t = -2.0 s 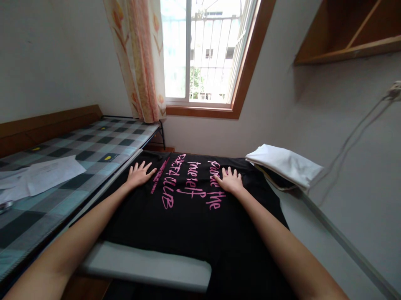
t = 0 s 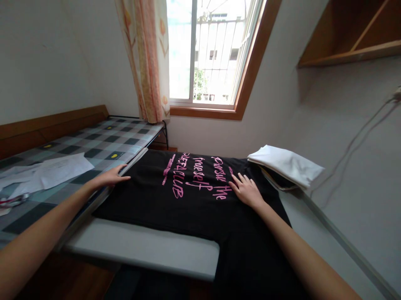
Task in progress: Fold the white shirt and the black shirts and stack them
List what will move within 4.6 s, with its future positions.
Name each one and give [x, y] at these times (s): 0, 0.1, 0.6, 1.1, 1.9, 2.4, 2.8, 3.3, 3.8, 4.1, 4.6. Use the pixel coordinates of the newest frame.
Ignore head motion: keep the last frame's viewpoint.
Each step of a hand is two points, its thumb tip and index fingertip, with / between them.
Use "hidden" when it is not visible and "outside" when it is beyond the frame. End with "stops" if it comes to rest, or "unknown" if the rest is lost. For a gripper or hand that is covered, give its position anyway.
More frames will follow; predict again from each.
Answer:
black T-shirt with pink lettering: [204, 193] [204, 194] [202, 194] [201, 196] [202, 186] [203, 175] [203, 170] [202, 186] [202, 188] [202, 186] [201, 176]
right hand: [230, 183]/[233, 175] [229, 185]/[233, 175] [248, 190]/[250, 182] [245, 197]/[249, 186] [237, 181]/[240, 173] [231, 167]/[235, 162] [231, 163]/[236, 159] [240, 185]/[240, 175] [243, 194]/[245, 183] [239, 187]/[241, 177] [234, 173]/[237, 166]

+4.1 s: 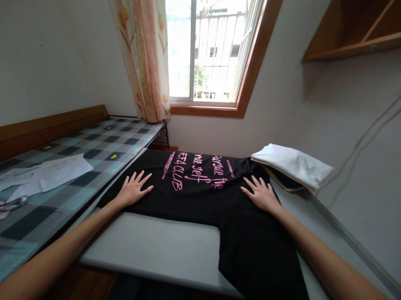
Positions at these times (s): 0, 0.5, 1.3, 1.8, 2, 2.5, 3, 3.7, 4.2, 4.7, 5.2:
black T-shirt with pink lettering: [204, 187] [203, 177] stops
right hand: [242, 188]/[244, 177] [237, 173]/[240, 166] [240, 179]/[243, 171] [245, 179]/[247, 172] stops

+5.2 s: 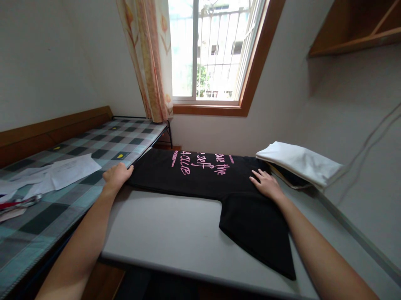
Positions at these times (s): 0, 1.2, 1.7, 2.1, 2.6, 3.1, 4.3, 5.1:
left hand: [133, 167]/[124, 171] [129, 158]/[126, 156] [135, 168]/[134, 166] [134, 161]/[133, 160] [134, 161]/[133, 162] [134, 167]/[131, 168] [160, 177]/[158, 166] [168, 181]/[168, 168]

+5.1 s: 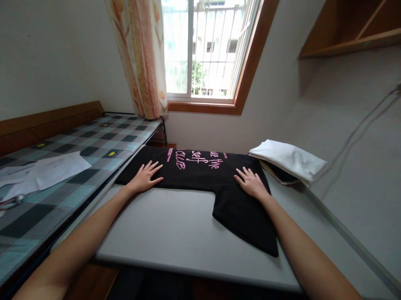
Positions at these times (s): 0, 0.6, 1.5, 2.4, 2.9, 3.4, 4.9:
right hand: [235, 177]/[237, 170] [234, 179]/[237, 170] [237, 177]/[240, 170] [238, 177]/[241, 169] [238, 176]/[241, 169] [254, 171]/[252, 174] [255, 173]/[253, 174]

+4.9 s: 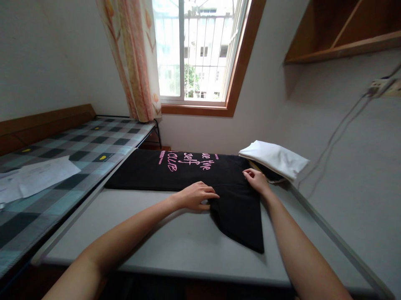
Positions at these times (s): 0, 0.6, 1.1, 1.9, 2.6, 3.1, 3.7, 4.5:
left hand: [211, 208]/[221, 200] [209, 170]/[207, 173] [203, 175]/[206, 173] [200, 177]/[206, 174] [203, 177]/[206, 172] [203, 177]/[206, 167] [209, 180]/[212, 180] [207, 185]/[209, 181]
right hand: [244, 173]/[242, 174] [256, 164]/[247, 171] [241, 176]/[237, 174] [238, 174]/[237, 169] [230, 175]/[229, 169] [231, 176]/[231, 170] [240, 174]/[241, 175] [244, 175]/[245, 179]

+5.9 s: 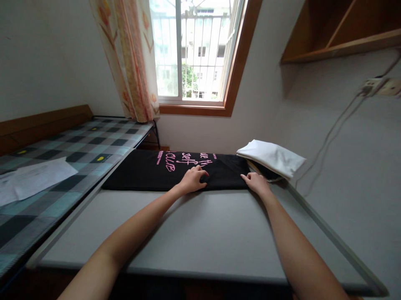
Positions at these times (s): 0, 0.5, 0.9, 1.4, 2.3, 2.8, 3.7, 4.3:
left hand: [206, 184]/[208, 177] [207, 187]/[211, 177] [202, 178]/[203, 175] [202, 178]/[205, 170] [200, 177]/[203, 169] [206, 179]/[207, 173] [204, 179]/[203, 171] [205, 180]/[207, 175]
right hand: [241, 176]/[245, 183] [241, 175]/[246, 182] [232, 175]/[231, 171] [232, 175]/[230, 171] [238, 174]/[238, 174] [233, 174]/[229, 174] [235, 169]/[235, 167] [221, 167]/[220, 166]

